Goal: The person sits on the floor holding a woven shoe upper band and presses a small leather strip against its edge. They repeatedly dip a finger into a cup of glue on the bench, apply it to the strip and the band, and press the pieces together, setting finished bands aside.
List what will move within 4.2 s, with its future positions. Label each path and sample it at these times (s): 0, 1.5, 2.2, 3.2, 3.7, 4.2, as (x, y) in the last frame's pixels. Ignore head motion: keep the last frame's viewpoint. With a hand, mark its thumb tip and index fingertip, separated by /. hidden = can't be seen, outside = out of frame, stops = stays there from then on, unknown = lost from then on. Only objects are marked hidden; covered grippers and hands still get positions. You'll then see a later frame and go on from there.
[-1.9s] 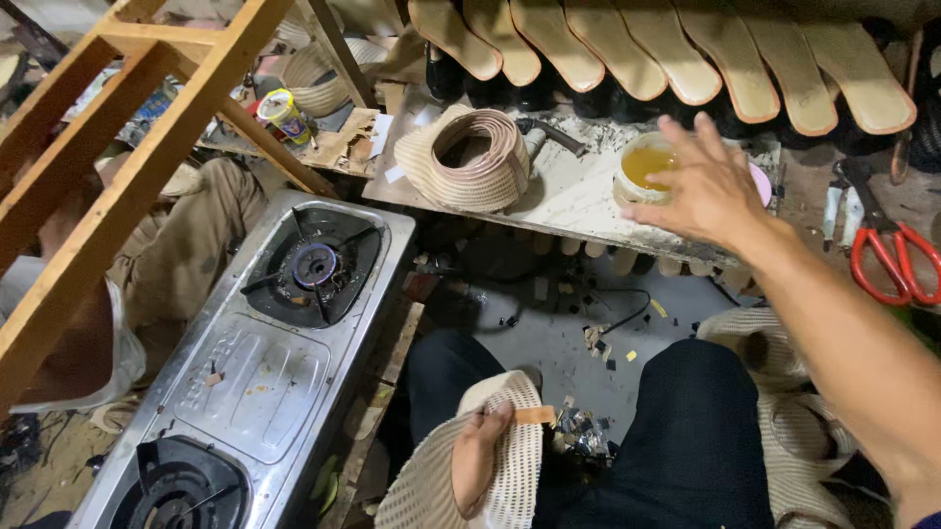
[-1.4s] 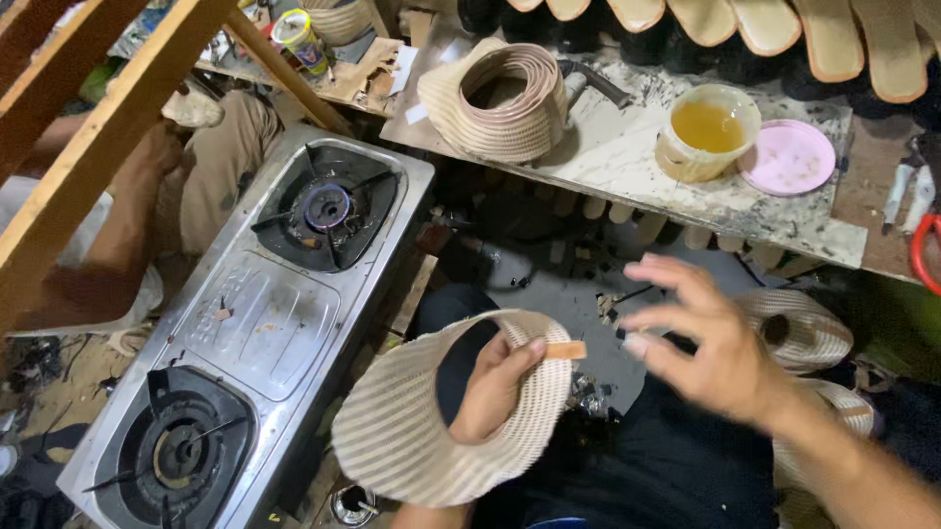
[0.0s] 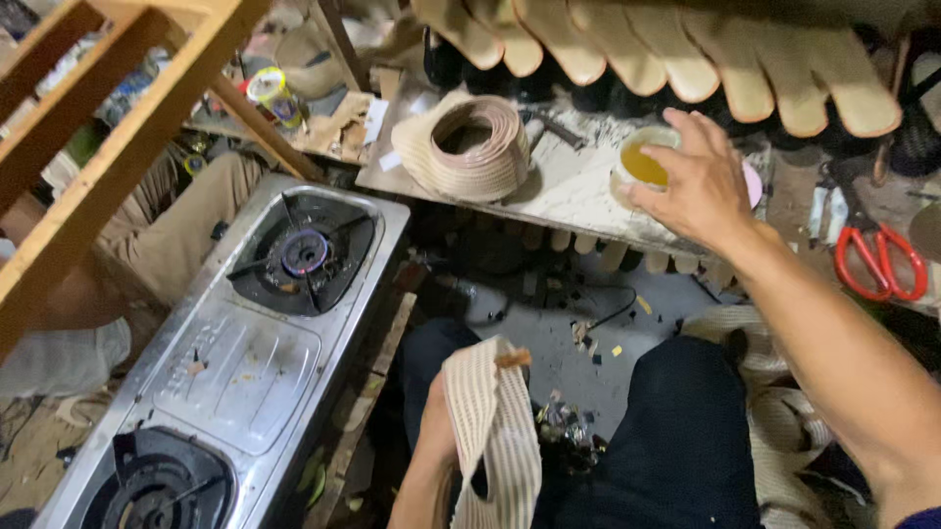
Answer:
beige woven shoe upper with leather strip: (493, 433) (474, 437) (495, 433) (498, 430) (508, 451) (505, 433)
left hand: (486, 375)/(489, 352) (450, 371)/(466, 345) (502, 354)/(518, 348) (496, 341)/(520, 335) (514, 367)/(530, 370) (516, 356)/(531, 359)
right hand: (609, 190)/(627, 148) (625, 220)/(625, 181) (604, 332)/(598, 309) (587, 403)/(574, 360) (601, 204)/(621, 157) (601, 326)/(601, 310)

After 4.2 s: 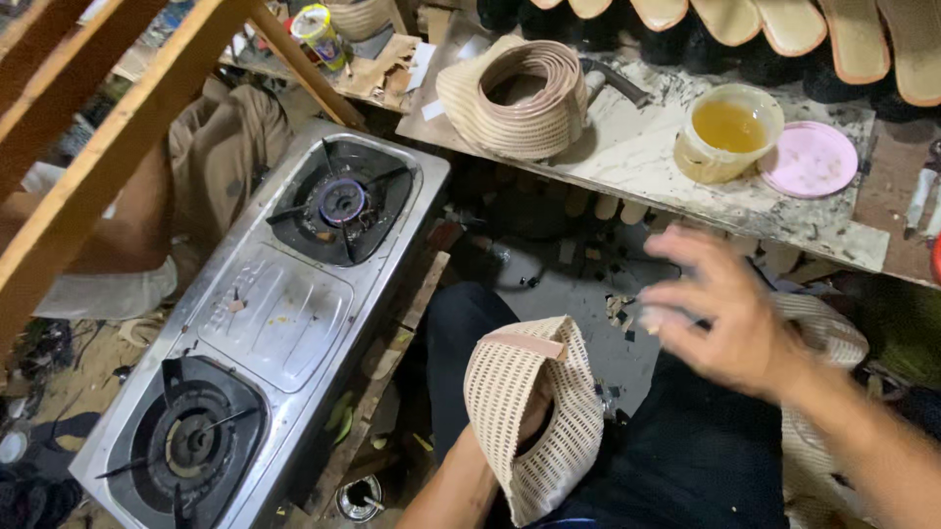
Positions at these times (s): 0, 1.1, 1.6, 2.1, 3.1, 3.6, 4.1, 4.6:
beige woven shoe upper with leather strip: (529, 411) (559, 410) (532, 430) (536, 424) (552, 427) (554, 434) (533, 428) (556, 423)
left hand: (549, 335)/(564, 339) (571, 338)/(588, 337) (562, 381)/(574, 390) (563, 361)/(579, 367) (580, 360)/(601, 370) (581, 377)/(599, 386) (551, 377)/(570, 386) (578, 371)/(600, 383)
right hand: (648, 315)/(650, 296) (615, 382)/(621, 308) (671, 162)/(708, 106) (650, 339)/(641, 314) (649, 393)/(622, 380) (628, 368)/(623, 318) (673, 184)/(702, 123) (645, 394)/(623, 361)

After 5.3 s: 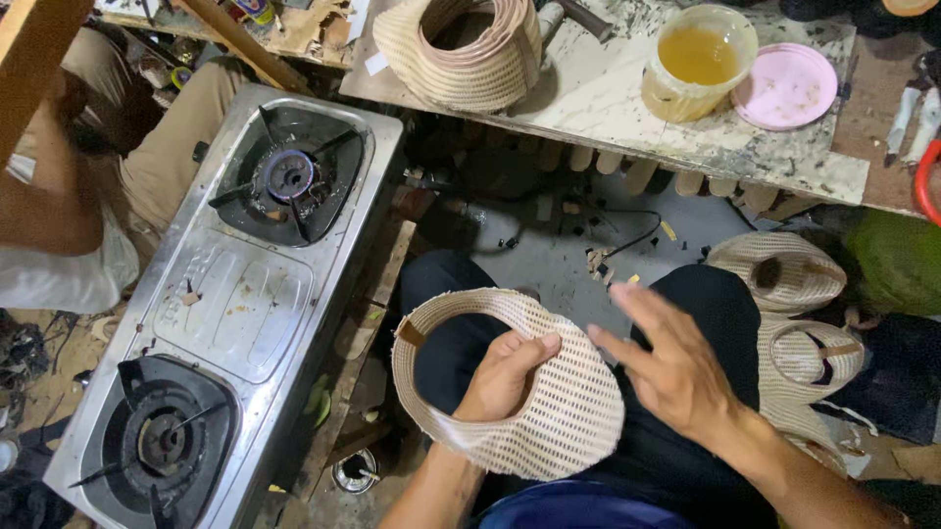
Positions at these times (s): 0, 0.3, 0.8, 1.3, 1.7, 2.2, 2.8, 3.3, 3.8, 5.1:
beige woven shoe upper with leather strip: (529, 397) (531, 398) (520, 366) (483, 376) (500, 369) (521, 406) (525, 421) (521, 392) (521, 381) (530, 392)
left hand: (552, 341)/(576, 348) (552, 339)/(574, 347) (559, 352)/(579, 343) (508, 335)/(528, 336) (527, 332)/(552, 317) (559, 378)/(589, 362) (550, 354)/(559, 339) (526, 351)/(533, 325) (520, 325)/(545, 301) (537, 334)/(561, 311)
right hand: (629, 355)/(596, 331) (628, 351)/(599, 332) (610, 313)/(594, 262) (636, 92)/(670, 50) (618, 310)/(596, 281) (624, 341)/(590, 325) (597, 353)/(597, 282) (645, 111)/(677, 46) (610, 248)/(600, 216) (634, 310)/(597, 279)

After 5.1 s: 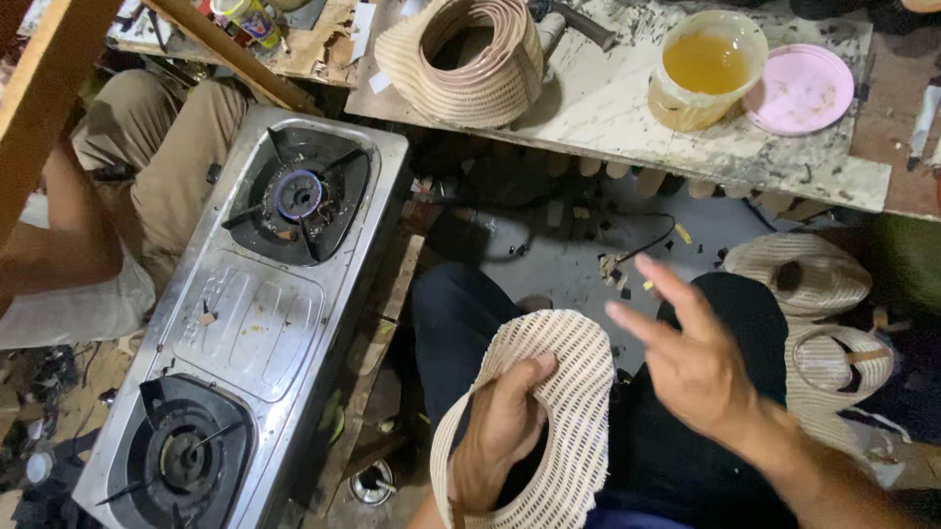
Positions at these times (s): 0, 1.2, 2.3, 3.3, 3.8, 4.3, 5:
beige woven shoe upper with leather strip: (541, 419) (536, 400) (562, 406) (552, 404) (538, 398) (546, 398) (538, 383)
left hand: (547, 359)/(572, 334) (532, 353)/(546, 353) (575, 385)/(602, 358) (558, 364)/(566, 340) (545, 355)/(554, 348) (565, 350)/(575, 340) (545, 337)/(557, 326)
right hand: (648, 333)/(607, 304) (621, 143)/(648, 86) (635, 368)/(610, 346) (599, 378)/(585, 323) (660, 117)/(686, 88) (624, 357)/(581, 336) (609, 392)/(593, 345)

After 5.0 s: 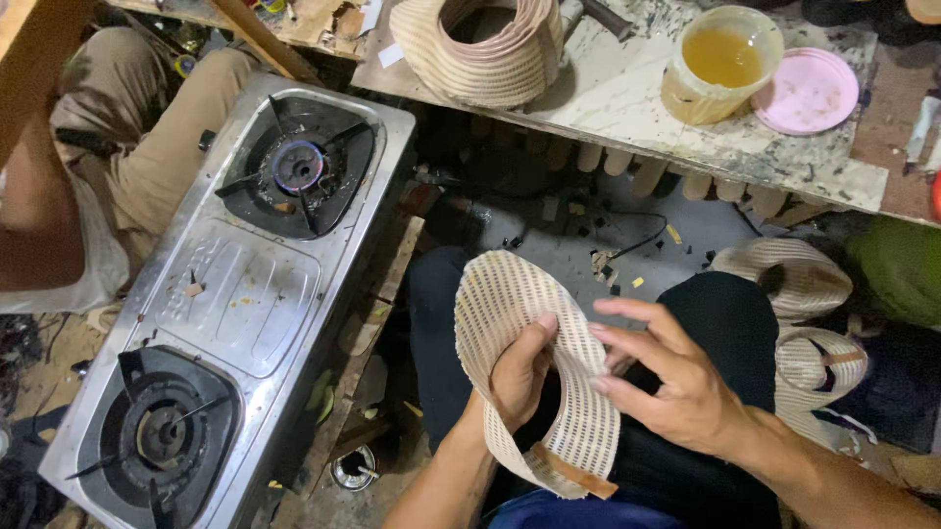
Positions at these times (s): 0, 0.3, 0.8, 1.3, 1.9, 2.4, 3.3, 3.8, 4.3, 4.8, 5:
beige woven shoe upper with leather strip: (538, 367) (521, 368) (509, 364) (548, 363) (511, 343) (517, 367) (516, 364) (515, 390) (475, 402) (487, 378) (539, 383)
left hand: (547, 322)/(559, 311) (559, 342)/(574, 346) (535, 330)/(550, 350) (579, 337)/(590, 362) (544, 306)/(561, 318) (558, 338)/(559, 320) (567, 325)/(578, 314) (544, 311)/(553, 296) (531, 328)/(546, 346) (538, 316)/(558, 311) (563, 326)/(576, 310)
right hand: (610, 377)/(597, 329) (628, 251)/(628, 201) (679, 102)/(709, 91) (633, 366)/(607, 338) (621, 371)/(607, 342) (644, 242)/(652, 179) (622, 348)/(587, 315) (598, 376)/(602, 284) (656, 110)/(688, 71) (619, 343)/(569, 321) (634, 340)/(595, 318)

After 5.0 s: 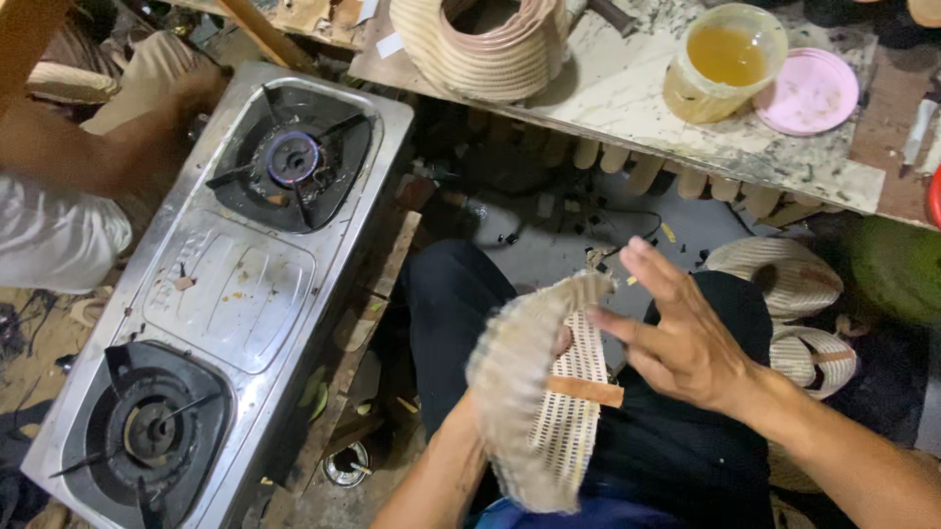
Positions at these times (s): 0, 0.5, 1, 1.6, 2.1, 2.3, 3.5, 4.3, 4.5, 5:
beige woven shoe upper with leather strip: (537, 389) (520, 402) (448, 387) (519, 340) (809, 384) (836, 376) (808, 301) stops
left hand: (562, 331)/(575, 314) (550, 319)/(571, 320) (532, 335)/(557, 339) (546, 386)/(559, 368) (514, 375)/(520, 347) (516, 367)/(521, 347) (531, 337)/(534, 328) outside/(681, 471) outside/(698, 501) (676, 472)/(686, 368)
right hand: (632, 345)/(594, 322) (623, 389)/(596, 389) (619, 391)/(612, 360) (624, 429)/(668, 358) (809, 427)/(864, 426) (835, 409)/(887, 422) (734, 307)/(801, 300) (687, 397)/(671, 333) (713, 368)/(666, 323) (714, 356)/(706, 309)

